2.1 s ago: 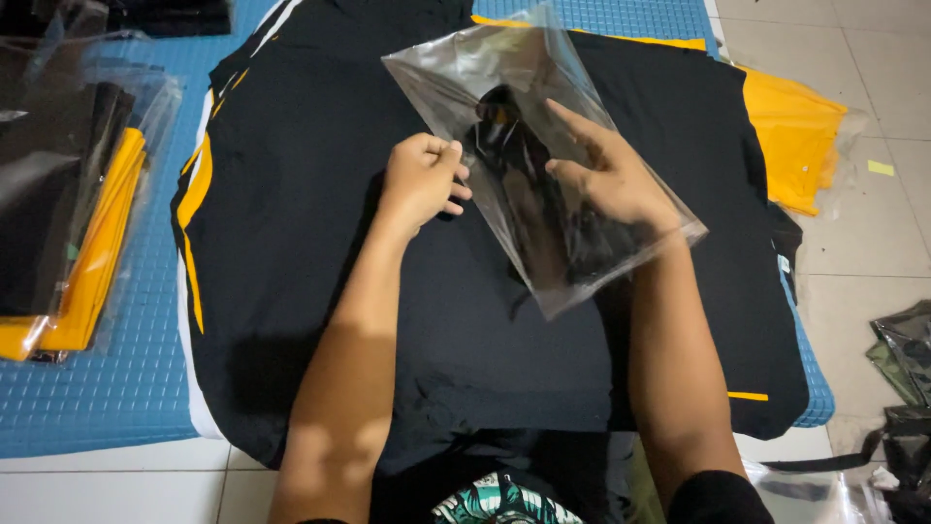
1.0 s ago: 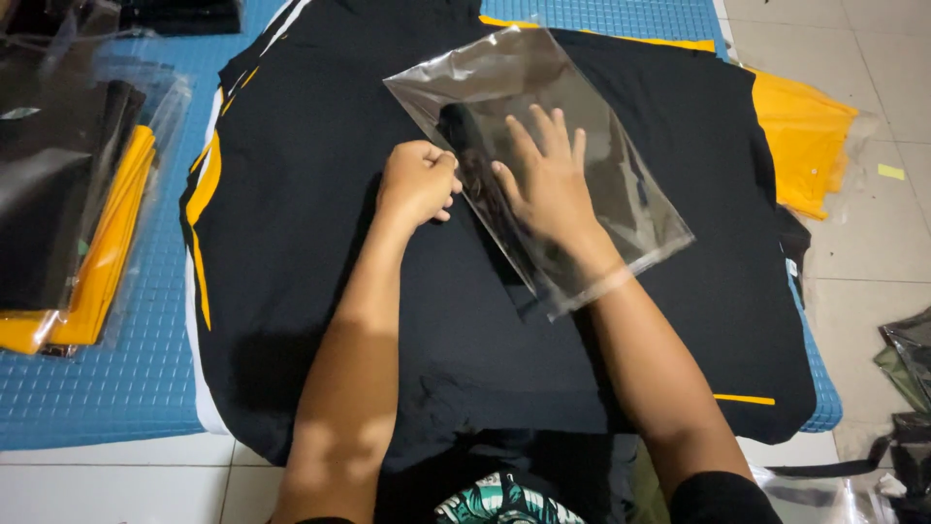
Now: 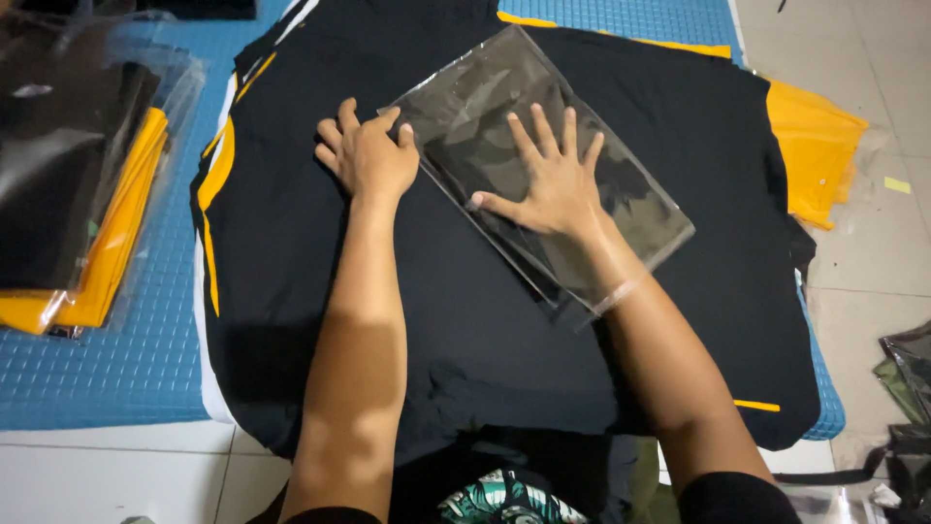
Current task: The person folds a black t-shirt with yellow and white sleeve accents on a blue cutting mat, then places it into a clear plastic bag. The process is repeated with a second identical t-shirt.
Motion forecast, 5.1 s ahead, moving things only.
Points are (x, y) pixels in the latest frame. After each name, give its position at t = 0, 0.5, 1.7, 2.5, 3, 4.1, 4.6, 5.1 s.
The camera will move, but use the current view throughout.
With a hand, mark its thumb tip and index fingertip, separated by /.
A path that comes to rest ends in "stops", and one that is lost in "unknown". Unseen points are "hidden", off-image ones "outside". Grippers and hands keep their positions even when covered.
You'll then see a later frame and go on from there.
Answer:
clear plastic bag: (538, 175) (539, 176) (527, 145) (526, 141) (526, 139) (532, 144) (545, 159) (544, 161)
folded black t-shirt: (535, 189) (539, 191) (524, 133) (520, 139) (508, 116) (520, 126) (530, 141) (530, 141)
left hand: (403, 126)/(391, 111) (398, 122)/(372, 99) (614, 345)/(588, 336) (621, 346)/(571, 270) (614, 342)/(572, 266) (618, 348)/(572, 271) (610, 401)/(609, 380) (488, 315)/(490, 261)
right hand: (472, 204)/(509, 118) (496, 228)/(515, 139) (469, 136)/(509, 79) (486, 216)/(506, 141) (474, 186)/(489, 110) (483, 216)/(514, 113) (561, 289)/(564, 231) (609, 309)/(622, 294)

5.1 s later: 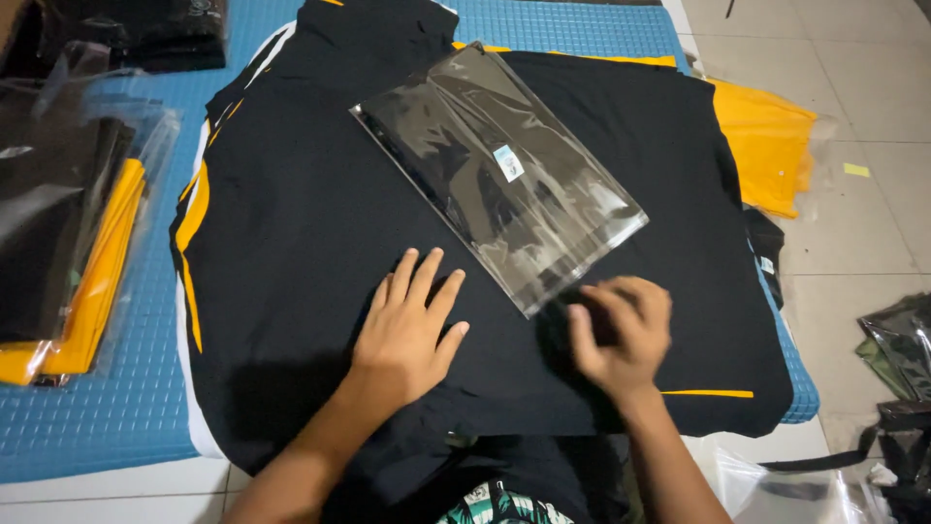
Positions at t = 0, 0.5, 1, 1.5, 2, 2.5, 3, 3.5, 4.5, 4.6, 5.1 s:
clear plastic bag: (499, 175) (518, 183) (598, 247) (604, 247) (594, 256) (579, 255) (497, 247) (191, 197) outside outside outside
folded black t-shirt: (484, 157) (501, 168) (573, 243) (580, 242) (573, 250) (555, 251) (481, 249) (174, 218) outside outside outside
left hand: (460, 325)/(459, 273) (467, 353)/(454, 292) (466, 285)/(474, 251) (531, 284)/(505, 211) (511, 213)/(505, 178) (471, 208)/(448, 196) (388, 233)/(385, 213) (30, 276)/outside outside outside outside
right hand: (575, 308)/(585, 293) (517, 357)/(525, 305) (667, 325)/(683, 312) (612, 309)/(635, 281) (561, 290)/(605, 231) (577, 299)/(607, 264) (526, 355)/(530, 340) (322, 237)/(353, 236) (45, 179)/(99, 172) (33, 178)/(104, 161) (197, 235)/(182, 204)

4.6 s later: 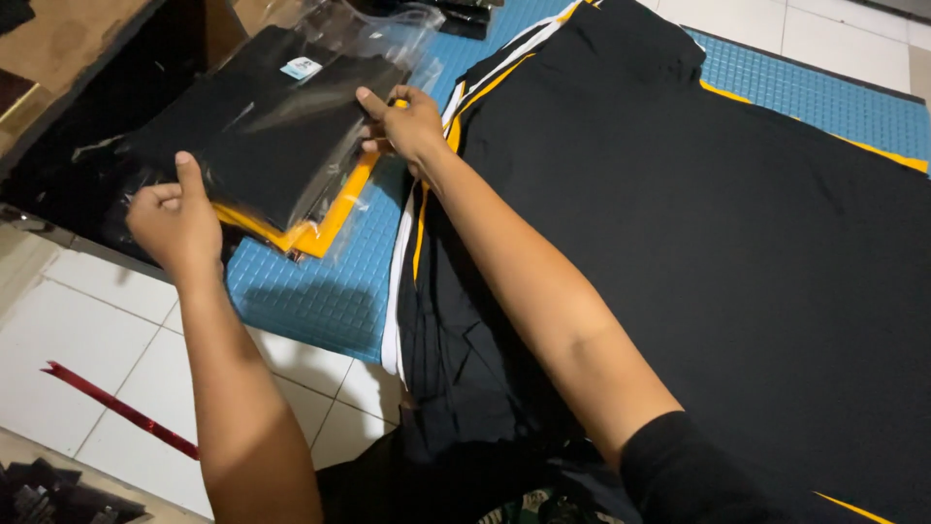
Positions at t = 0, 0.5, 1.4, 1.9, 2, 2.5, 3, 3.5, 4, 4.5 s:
folded black t-shirt: (265, 128) (268, 120) (255, 123) (277, 121) stops
left hand: (183, 159)/(194, 196) (304, 104)/(249, 75) (303, 118)/(247, 97) unknown
right hand: (360, 91)/(391, 92) (469, 182)/(467, 152) (695, 279)/(708, 242) (782, 397)/(817, 358) (802, 413)/(846, 379) (920, 478)/outside outside outside outside outside

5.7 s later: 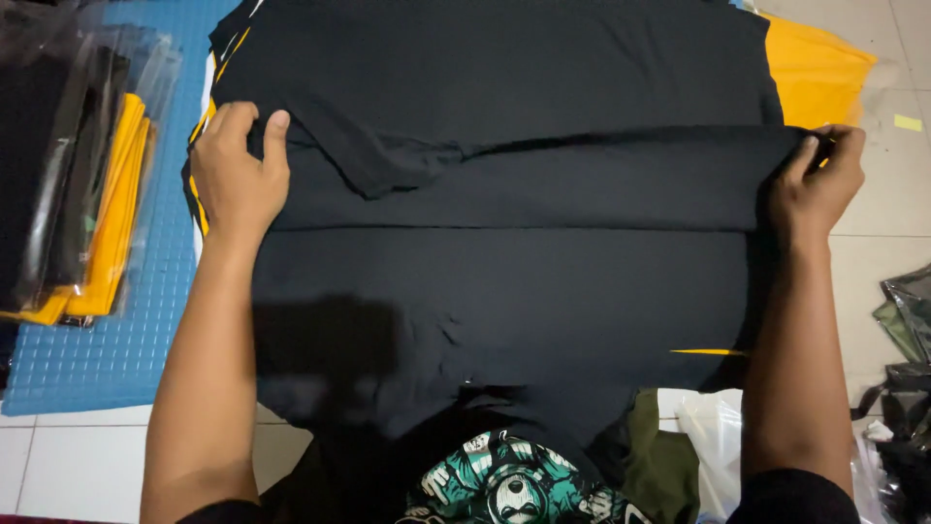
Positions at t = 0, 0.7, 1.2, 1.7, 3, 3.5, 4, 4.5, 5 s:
black t-shirt: (502, 116) (500, 122) (495, 120) (495, 121) (492, 114) (482, 115) (472, 118) (479, 111) (487, 103)
left hand: (279, 115)/(260, 126) (247, 225)/(227, 194) (229, 236)/(226, 221) (231, 239)/(226, 230) (468, 238)/(451, 178) (368, 226)/(342, 181) (370, 227)/(339, 182) (368, 228)/(340, 180) (367, 226)/(342, 175)
right hand: (818, 142)/(820, 136) (779, 164)/(792, 158) (791, 162)/(796, 151) (791, 162)/(796, 148) (736, 159)/(762, 133) (693, 169)/(698, 143) (396, 238)/(378, 199) (344, 135)/(340, 92) (306, 102)/(336, 81)

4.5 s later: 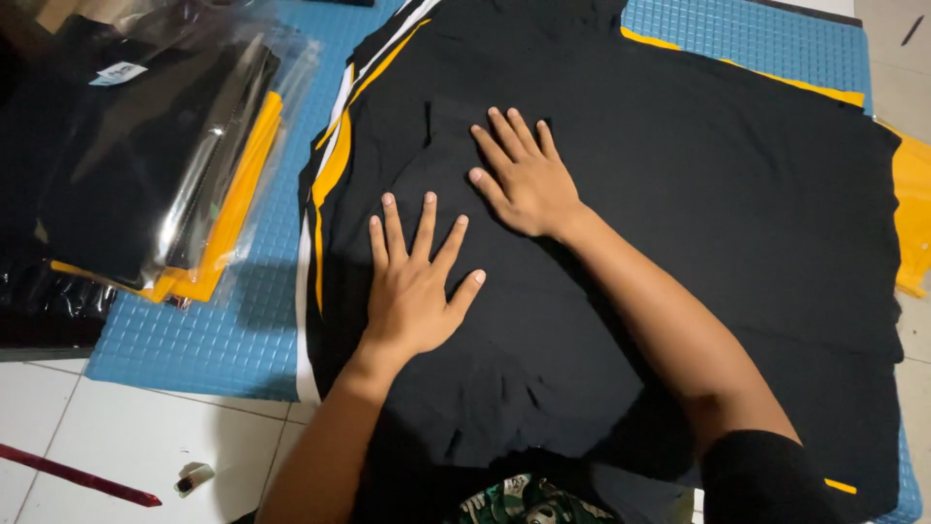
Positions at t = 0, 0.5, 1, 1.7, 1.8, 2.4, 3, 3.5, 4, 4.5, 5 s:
black t-shirt: (604, 175) (613, 166) (611, 163) (617, 168) (618, 167) (616, 171) (619, 178) stops
left hand: (483, 274)/(462, 219) (483, 273)/(466, 215) (482, 272)/(467, 216) (482, 274)/(466, 218) (482, 273)/(464, 219) (483, 281)/(485, 238) (459, 264)/(437, 226) (452, 257)/(424, 238) (416, 239)/(409, 233) (487, 220)/(475, 175) (483, 220)/(452, 162)
right hand: (472, 174)/(473, 130) (437, 133)/(469, 117) (459, 85)/(488, 95) (499, 107)/(523, 116) (502, 104)/(526, 117) (509, 113)/(522, 115) (507, 129)/(515, 127) (489, 253)/(495, 246) (503, 272)/(515, 256) (524, 265)/(522, 211) (776, 242)/(796, 207)

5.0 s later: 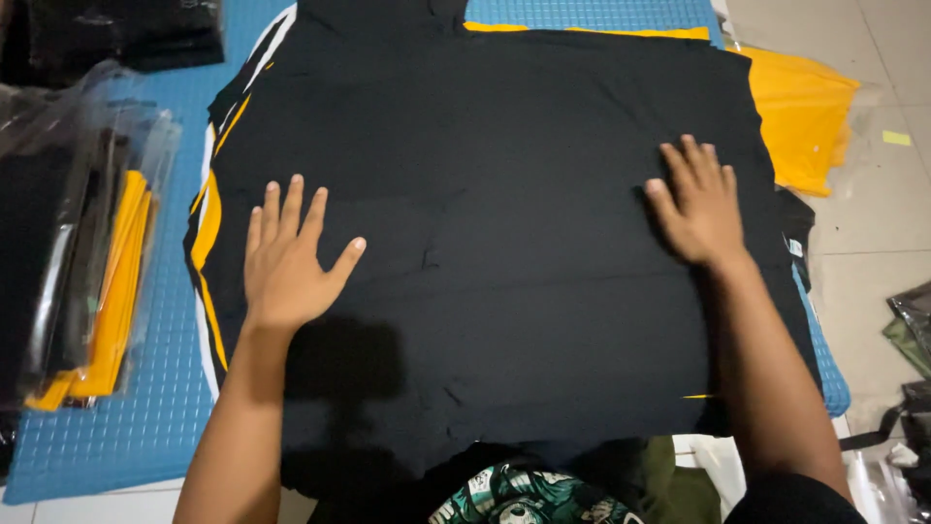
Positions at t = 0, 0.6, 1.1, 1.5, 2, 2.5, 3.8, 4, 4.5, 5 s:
black t-shirt: (487, 163) (491, 159) (498, 157) (506, 156) (498, 159) (488, 159) stops
left hand: (360, 240)/(321, 192) (359, 240)/(321, 189) (359, 242)/(319, 193) (335, 234)/(291, 193) (342, 197)/(319, 154) (301, 90)/(278, 80) (277, 74)/(273, 62) stops
right hand: (649, 187)/(661, 149) (730, 179)/(745, 153) (762, 211)/(761, 207) (775, 236)/(777, 225) (638, 205)/(650, 158) (646, 99)/(664, 69) (703, 52)/(700, 52) (709, 46)/(710, 44) (702, 59)/(695, 55) (707, 52)/(708, 47)

